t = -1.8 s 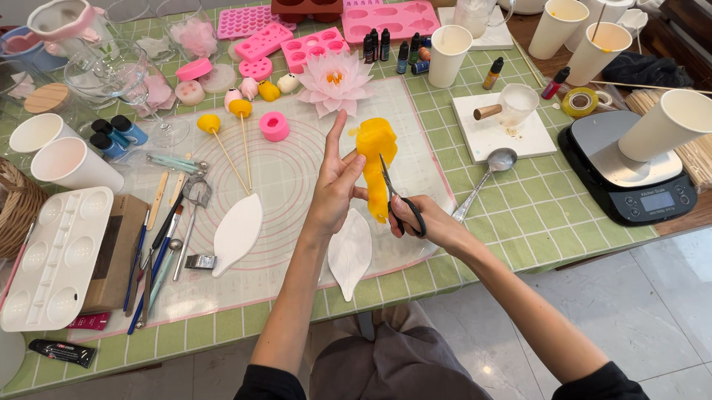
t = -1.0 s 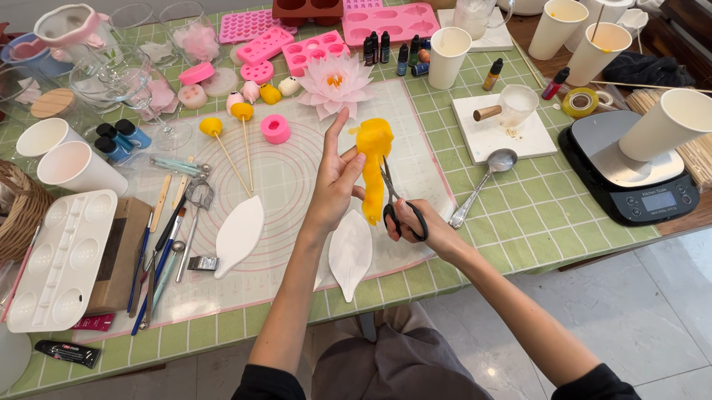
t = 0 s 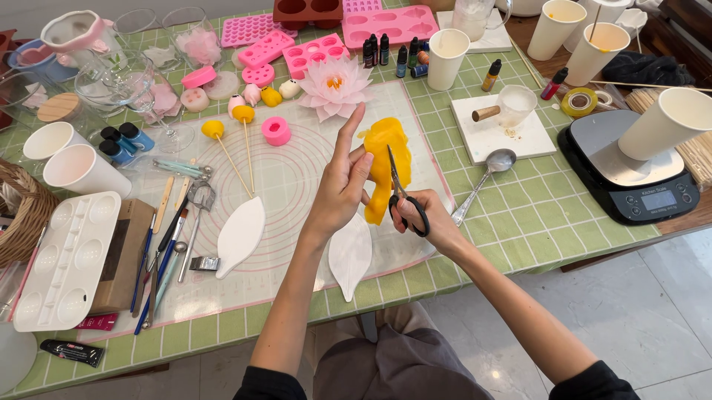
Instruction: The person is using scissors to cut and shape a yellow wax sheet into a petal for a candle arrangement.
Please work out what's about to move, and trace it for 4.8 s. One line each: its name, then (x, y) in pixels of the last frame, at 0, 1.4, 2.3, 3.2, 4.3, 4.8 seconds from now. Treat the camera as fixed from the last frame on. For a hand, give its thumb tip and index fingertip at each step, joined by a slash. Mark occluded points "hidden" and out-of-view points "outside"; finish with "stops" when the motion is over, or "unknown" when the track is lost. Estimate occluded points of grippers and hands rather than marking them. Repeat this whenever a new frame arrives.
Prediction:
black-handled scissors: (400, 196) (398, 193) (396, 186) (397, 181) (369, 152) (370, 141)
wide yellow wax strip: (386, 167) (377, 176) (374, 169) (379, 177) (355, 172) (339, 161)
narrow yellow wax strip: hidden hidden hidden hidden (329, 178) (264, 207)
left hand: (370, 156)/(357, 107) (368, 163)/(360, 116) (368, 159)/(344, 106) (373, 170)/(345, 109) (331, 154)/(320, 121) (303, 169)/(295, 120)
right hand: (400, 199)/(402, 224) (398, 190)/(394, 223) (387, 195)/(395, 215) (405, 173)/(394, 210) (369, 134)/(373, 177) (352, 143)/(345, 167)

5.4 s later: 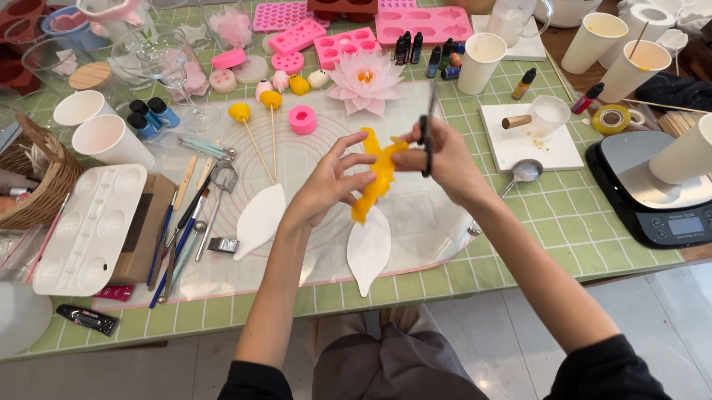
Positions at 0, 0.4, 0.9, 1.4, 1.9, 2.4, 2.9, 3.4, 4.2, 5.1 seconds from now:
black-handled scissors: (427, 131) (348, 111) (417, 102) (488, 161) (469, 153) (480, 162) (488, 167) (470, 170) (440, 242) (442, 240)
wide yellow wax strip: (372, 149) (372, 149) (372, 149) (372, 149) (395, 146) (406, 184) (400, 247) (400, 250) (399, 191) (406, 186)
narrow yellow wax strip: (376, 183) (342, 163) (352, 149) stops
left hand: (371, 176)/(365, 134) (332, 172)/(321, 152) (363, 139)/(369, 120) (365, 139)/(375, 125) (377, 139)/(373, 129) (362, 166)/(358, 164) (369, 257)/(377, 233) (425, 229)/(439, 225) (405, 208)/(405, 209) (410, 198)/(409, 204)
right hand: (398, 158)/(412, 140) (342, 140)/(346, 129) (395, 109)/(405, 107) (463, 169)/(471, 170) (441, 166)/(450, 165) (438, 183)/(458, 177) (459, 204)/(474, 186) (458, 213)/(454, 194) (457, 242)/(429, 272) (436, 251)/(441, 269)

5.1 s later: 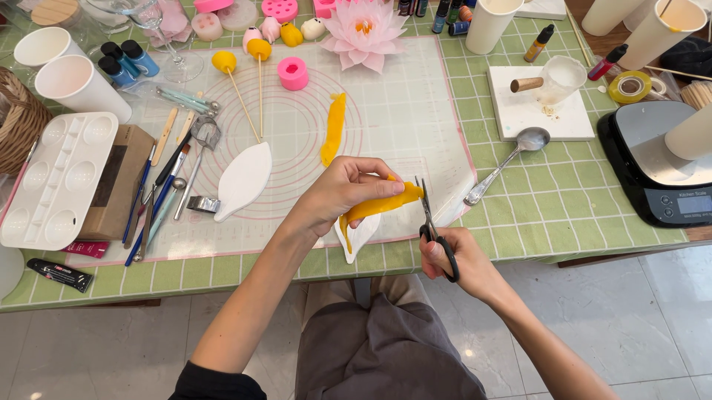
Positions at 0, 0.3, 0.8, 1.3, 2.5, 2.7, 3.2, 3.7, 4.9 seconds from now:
left hand: (398, 186)/(398, 193) (396, 185)/(398, 191) (397, 182)/(399, 187) (400, 183)/(404, 187) (401, 180)/(405, 184) (402, 180)/(406, 184) (402, 177)/(405, 181) (404, 178)/(407, 182) (407, 178)/(411, 183)
right hand: (425, 243)/(429, 259) (421, 243)/(430, 263) (442, 245)/(430, 263) (438, 243)/(443, 263) (441, 245)/(440, 261) (437, 244)/(442, 262) (439, 246)/(430, 263) (429, 242)/(437, 261) (426, 243)/(438, 261)

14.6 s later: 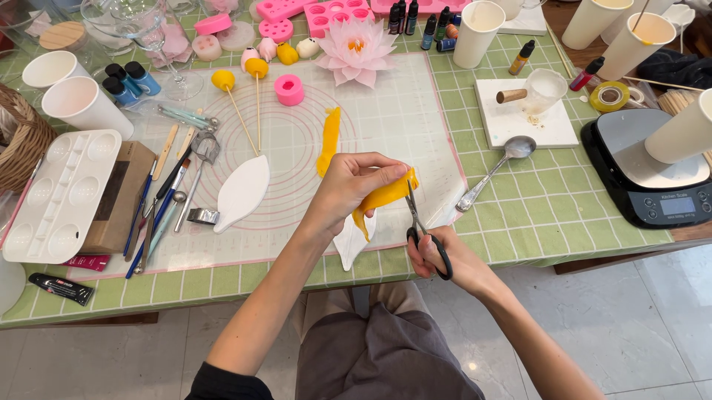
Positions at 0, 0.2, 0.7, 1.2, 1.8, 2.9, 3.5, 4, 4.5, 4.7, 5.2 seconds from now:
black-handled scissors: (421, 228) (421, 225) (423, 229) (421, 226) (421, 228) (418, 232) (420, 227) (417, 229) (421, 237) (452, 212) (444, 183)
wide yellow wax strip: (385, 193) (385, 193) (386, 194) (386, 193) (386, 192) (384, 193) (386, 195) (386, 195) (381, 188) (369, 175) (364, 160)
left hand: (400, 167)/(407, 172) (401, 167)/(407, 172) (399, 166)/(409, 170) (399, 165)/(411, 170) (398, 164)/(410, 168) (399, 164)/(409, 169) (402, 166)/(413, 171) (401, 165)/(413, 170) (391, 160)/(402, 163) (373, 143)/(384, 150) (371, 133)/(378, 130)
right hand: (420, 238)/(427, 264) (420, 236)/(429, 262) (422, 238)/(426, 264) (421, 238)/(428, 262) (422, 235)/(425, 263) (417, 241)/(426, 267) (414, 238)/(428, 264) (414, 240)/(423, 266) (414, 250)/(424, 270) (426, 241)/(462, 244) (439, 182)/(458, 169)

